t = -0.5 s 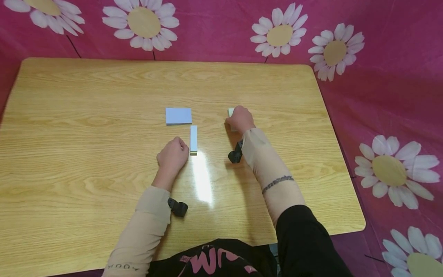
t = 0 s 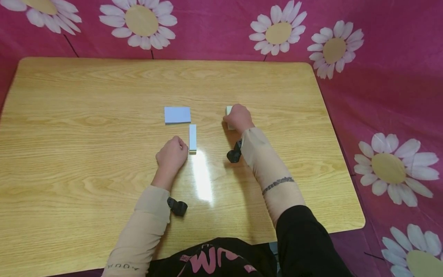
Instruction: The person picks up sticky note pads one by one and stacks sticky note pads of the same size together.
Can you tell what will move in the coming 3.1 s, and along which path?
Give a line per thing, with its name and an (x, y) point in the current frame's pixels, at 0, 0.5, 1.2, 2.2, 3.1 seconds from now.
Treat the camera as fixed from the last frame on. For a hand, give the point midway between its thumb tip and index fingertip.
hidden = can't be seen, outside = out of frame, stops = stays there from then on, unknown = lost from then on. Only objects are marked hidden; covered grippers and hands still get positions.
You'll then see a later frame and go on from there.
pale green narrow sticky note pad: (230, 118) (224, 121) (211, 128) (194, 134) hidden
right hand: (231, 118) (226, 120) (215, 127) (200, 132) unknown

